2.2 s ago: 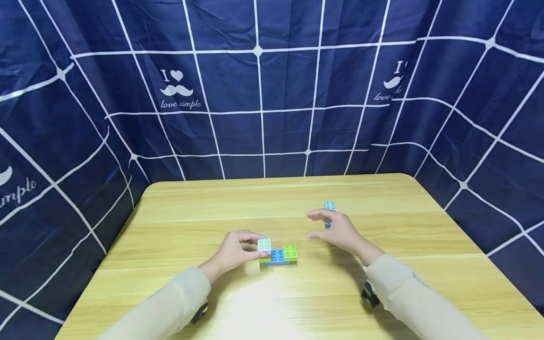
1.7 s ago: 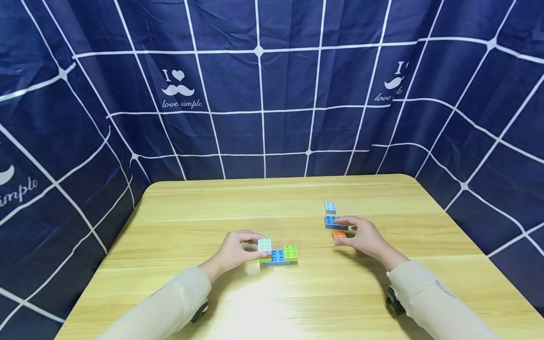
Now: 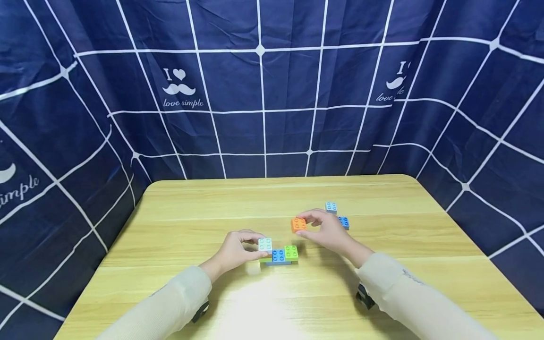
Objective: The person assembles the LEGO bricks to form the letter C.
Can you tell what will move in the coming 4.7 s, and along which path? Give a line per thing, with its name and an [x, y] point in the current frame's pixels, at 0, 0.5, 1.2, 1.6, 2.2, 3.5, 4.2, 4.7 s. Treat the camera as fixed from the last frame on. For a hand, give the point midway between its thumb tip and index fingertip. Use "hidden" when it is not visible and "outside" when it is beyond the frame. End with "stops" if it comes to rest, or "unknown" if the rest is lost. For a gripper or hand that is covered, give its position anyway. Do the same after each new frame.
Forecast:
orange square brick: [298, 225] [273, 235] [265, 240] stops
right hand: [305, 227] [278, 238] [270, 245] [270, 246] [270, 247] [307, 224] [348, 219] [350, 221]

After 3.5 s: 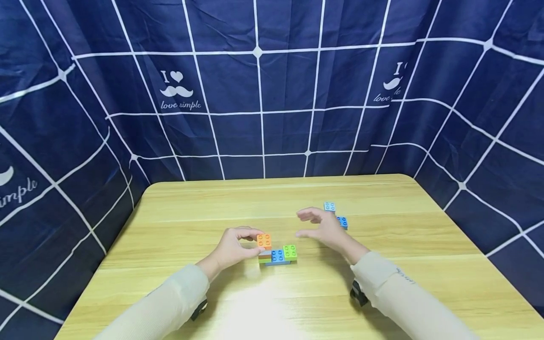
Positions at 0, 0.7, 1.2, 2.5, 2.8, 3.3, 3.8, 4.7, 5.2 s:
long blue brick: [342, 223] [342, 223] [335, 221] [287, 230] [279, 235] stops
right hand: [304, 225] [345, 219] [347, 221] [298, 230] [289, 236] [285, 238] stops

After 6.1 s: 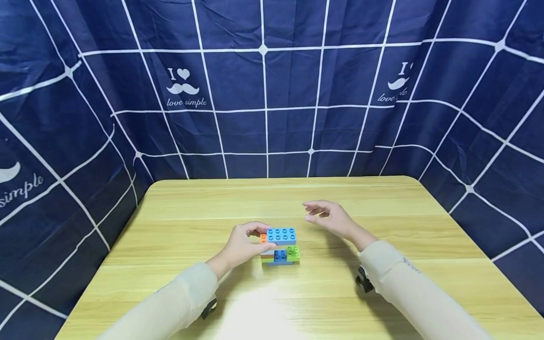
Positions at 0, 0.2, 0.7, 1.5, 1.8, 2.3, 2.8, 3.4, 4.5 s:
pale blue square brick: [335, 210] [335, 210] [335, 210] [334, 206] [333, 207] [328, 207] [312, 214] [301, 238] [298, 241]
right hand: [314, 211] [324, 207] [342, 203] [341, 206] [341, 208] [337, 207] [320, 215] [308, 241] [304, 242]

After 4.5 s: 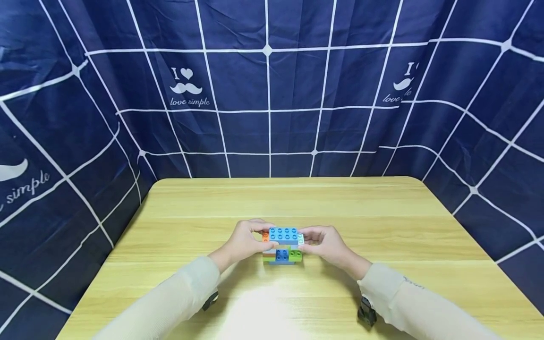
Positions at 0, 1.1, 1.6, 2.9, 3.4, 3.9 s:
long blue brick: [284, 235] [284, 235] [284, 235] [283, 231] [282, 221] [281, 222]
pale blue square brick: [299, 241] [299, 240] [299, 240] [298, 238] [293, 230] [292, 230]
left hand: [285, 238] [285, 238] [285, 239] [272, 242] [272, 233] [272, 233]
right hand: [306, 241] [307, 243] [307, 243] [306, 237] [303, 226] [301, 226]

